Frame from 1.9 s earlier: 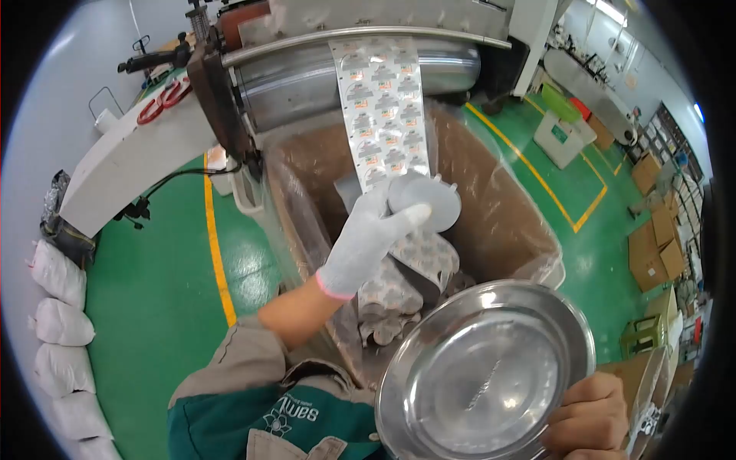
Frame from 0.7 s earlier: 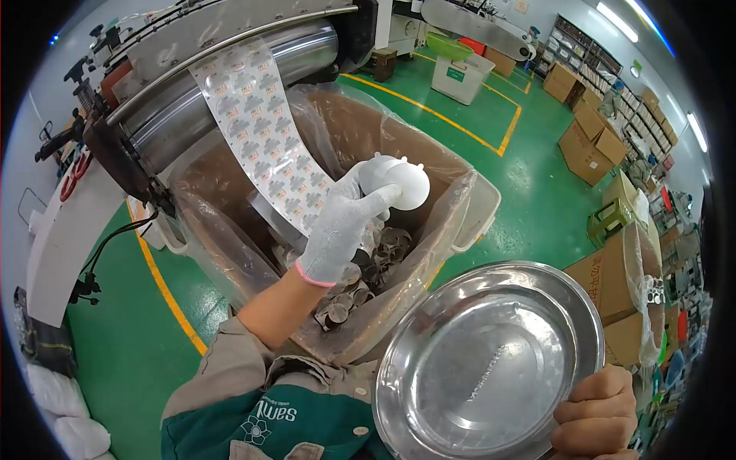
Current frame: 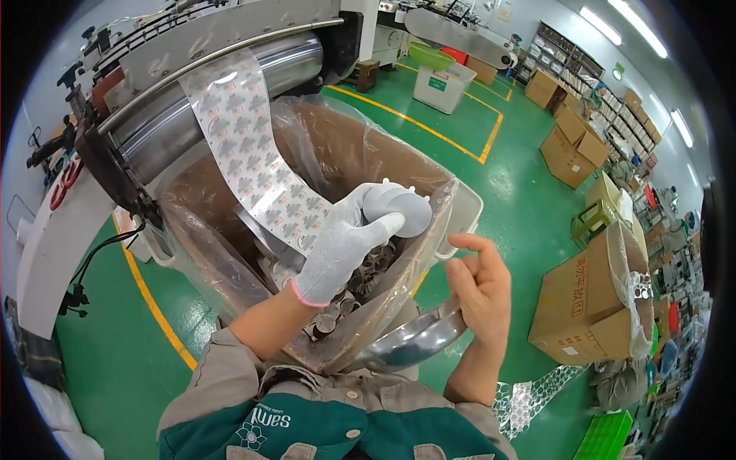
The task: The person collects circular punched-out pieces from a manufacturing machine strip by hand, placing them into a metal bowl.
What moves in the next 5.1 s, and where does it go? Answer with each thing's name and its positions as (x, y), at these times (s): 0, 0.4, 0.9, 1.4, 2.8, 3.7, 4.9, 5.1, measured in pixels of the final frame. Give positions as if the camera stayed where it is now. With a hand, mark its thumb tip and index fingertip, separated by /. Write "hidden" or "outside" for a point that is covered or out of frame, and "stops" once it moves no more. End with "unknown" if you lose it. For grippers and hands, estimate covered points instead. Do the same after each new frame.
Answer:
stack of round foil lids: (398, 210) (418, 228) (420, 228) (423, 235) (420, 240) (448, 266) (421, 266) (419, 266)
left hand: (399, 219)/(401, 194) (415, 238)/(418, 216) (407, 217)/(421, 211) (416, 228)/(429, 225) (417, 242)/(428, 232) (428, 288)/(446, 249) (406, 244)/(414, 251) (402, 240)/(410, 250)
right hand: (448, 261)/(452, 243) (435, 245)/(440, 248) (438, 249)/(441, 261) (436, 256)/(437, 265) (428, 268)/(432, 275) (452, 271)/(440, 262) (428, 274)/(422, 284) (426, 275)/(421, 286)

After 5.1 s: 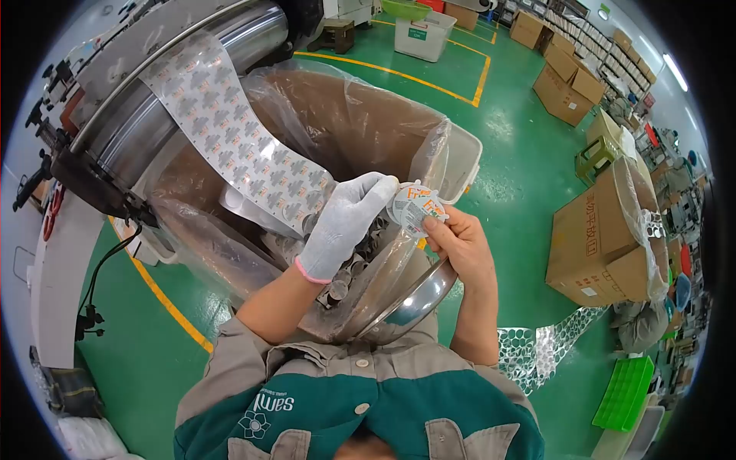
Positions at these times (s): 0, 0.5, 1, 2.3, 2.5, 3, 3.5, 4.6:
steel bowl: (409, 304) (402, 304) (404, 303) (332, 97) (272, 112) (290, 207) (326, 200) (353, 199)
stack of round foil lids: (416, 209) (406, 208) (410, 209) (221, 221) (225, 227) (220, 224) (228, 216) (232, 212)
left hand: (392, 183)/(404, 192) (386, 182)/(395, 192) (393, 190)/(401, 196) (221, 223)/(220, 213) (221, 231)/(219, 224) (216, 228)/(214, 227) (223, 223)/(222, 219) (226, 217)/(225, 214)
right hand: (426, 218)/(422, 231) (415, 218)/(410, 228) (415, 219)/(407, 222) (437, 64)/(401, 57) (313, 102)/(305, 109) (284, 175)/(281, 173) (312, 198)/(309, 188) (340, 171)/(343, 175)

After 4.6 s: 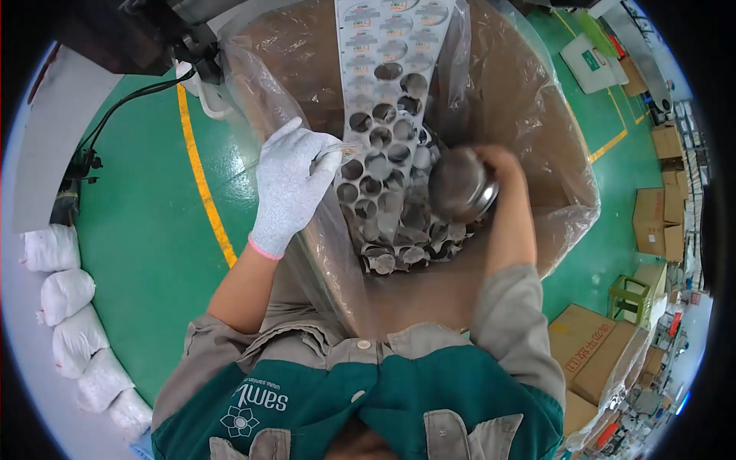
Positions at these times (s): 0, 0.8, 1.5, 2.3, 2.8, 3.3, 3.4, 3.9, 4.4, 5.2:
steel bowl: (461, 185) (540, 217) (623, 262) (479, 362) (523, 354) hidden hidden hidden hidden hidden
stack of round foil lids: (347, 151) (357, 151) hidden hidden hidden hidden hidden hidden (641, 201) (653, 178)
left hand: (334, 151)/(335, 145) (344, 151)/(346, 145) (536, 266)/(537, 263) (549, 292)/(547, 290) (554, 294)/(550, 294) (620, 250)/(617, 247) (641, 233)/(639, 228) (630, 235)/(622, 231) (643, 202)/(639, 202) (654, 178)/(651, 179)
right hand: (471, 150)/(470, 153) (453, 208)/(459, 208) (638, 305)/(635, 290) (487, 363)/(479, 371) (527, 349)/(520, 352) (599, 313)/(599, 314) (607, 305)/(607, 306) (635, 283)/(633, 284) (654, 245)/(652, 246) (668, 206)/(666, 207)

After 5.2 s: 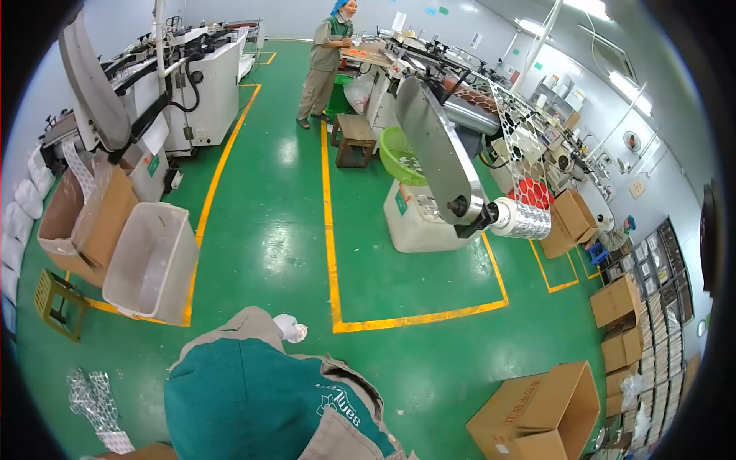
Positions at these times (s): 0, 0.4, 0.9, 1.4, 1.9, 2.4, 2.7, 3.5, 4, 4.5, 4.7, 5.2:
stack of round foil lids: (297, 332) (395, 310) (461, 307) (505, 301) (556, 285) (561, 290) (602, 262) (626, 252) (626, 246) (626, 241) (627, 239) (632, 235)
left hand: (297, 333)/(293, 334) (395, 308)/(389, 308) (467, 305)/(461, 308) (507, 301)/(502, 304) (558, 284)/(554, 285) (561, 289)/(559, 291) (603, 261)/(601, 262) (626, 251)/(625, 252) (626, 246)/(625, 246) (627, 241)/(626, 240) (627, 239)/(626, 239) (632, 234)/(632, 235)
right hand: (375, 403)/(385, 406) (454, 363)/(459, 367) (511, 342)/(513, 345) (546, 327)/(546, 329) (567, 328)/(566, 332) (581, 343)/(578, 347) (583, 330)/(581, 335) (599, 311)/(598, 316) (609, 298)/(609, 302) (611, 289)/(610, 291) (613, 278)/(612, 279) (626, 239)/(625, 237)

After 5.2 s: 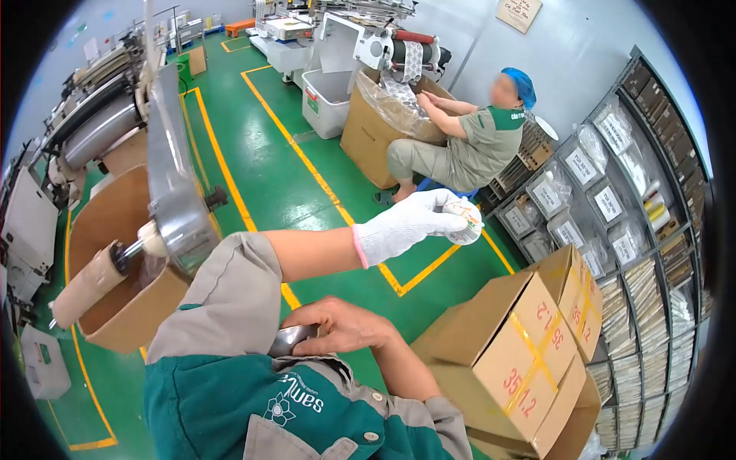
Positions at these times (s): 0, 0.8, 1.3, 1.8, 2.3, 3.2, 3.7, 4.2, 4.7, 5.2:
steel bowl: (292, 339) (317, 86) (346, 60) (319, 33) (328, 26) (368, 13) (364, 8) (363, 8) (364, 9) hidden
stack of round foil lids: (462, 222) (435, 117) (426, 97) (403, 82) (407, 77) (413, 58) (400, 46) (404, 50) (401, 50) hidden
left hand: (461, 219)/(466, 216) (438, 113)/(434, 115) (422, 90)/(421, 95) (402, 76)/(399, 81) (407, 74)/(403, 79) (416, 55)/(415, 60) (398, 43)/(398, 47) (405, 48)/(405, 53) (402, 48)/(402, 52) (414, 52)/(415, 55)
right hand: (301, 346)/(289, 329) (441, 121)/(439, 124) (430, 100)/(429, 103) (406, 84)/(405, 87) (410, 78)/(408, 81) (414, 69)/(413, 71) (406, 46)/(414, 53) (414, 58)/(412, 65) (414, 60)/(416, 62) (424, 67)/(423, 68)

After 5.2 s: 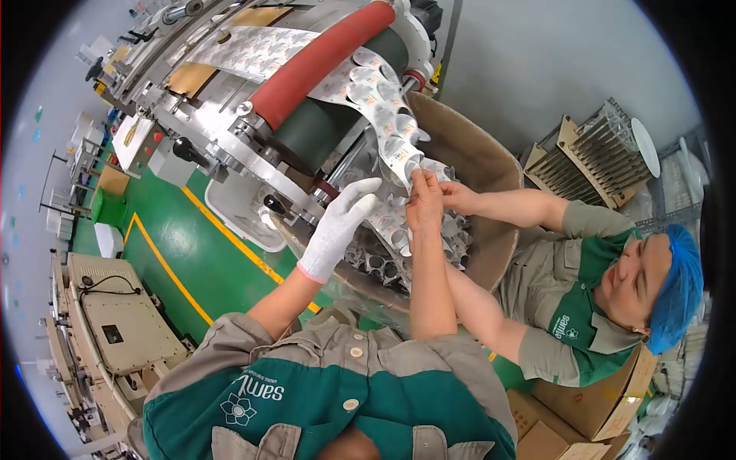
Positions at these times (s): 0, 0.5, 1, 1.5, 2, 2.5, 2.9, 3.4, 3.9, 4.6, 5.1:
punched printed foil strip: (388, 121) (422, 136) (388, 145) stops
single round foil lid: hidden (460, 205) (429, 225) (424, 227) (429, 233) (427, 242) (418, 248) (404, 258) (409, 257) (407, 244) (395, 237)
left hand: (370, 197)/(376, 183) (415, 209)/(416, 195) (414, 228)/(417, 224) (411, 235)/(412, 231) (416, 242)/(417, 235) (416, 249)/(418, 242) (408, 256)/(410, 248) (405, 262)/(401, 258) (407, 258)/(405, 255) (403, 245)/(404, 243) (388, 239)/(393, 238)
right hand: (417, 171)/(417, 173) (471, 210)/(468, 211) (438, 219)/(442, 200) (428, 238)/(434, 225) (430, 245)/(442, 224) (429, 254)/(440, 232) (421, 260)/(430, 235) (407, 267)/(414, 250) (412, 266)/(419, 255) (483, 429)/(442, 413) (496, 409)/(473, 411)

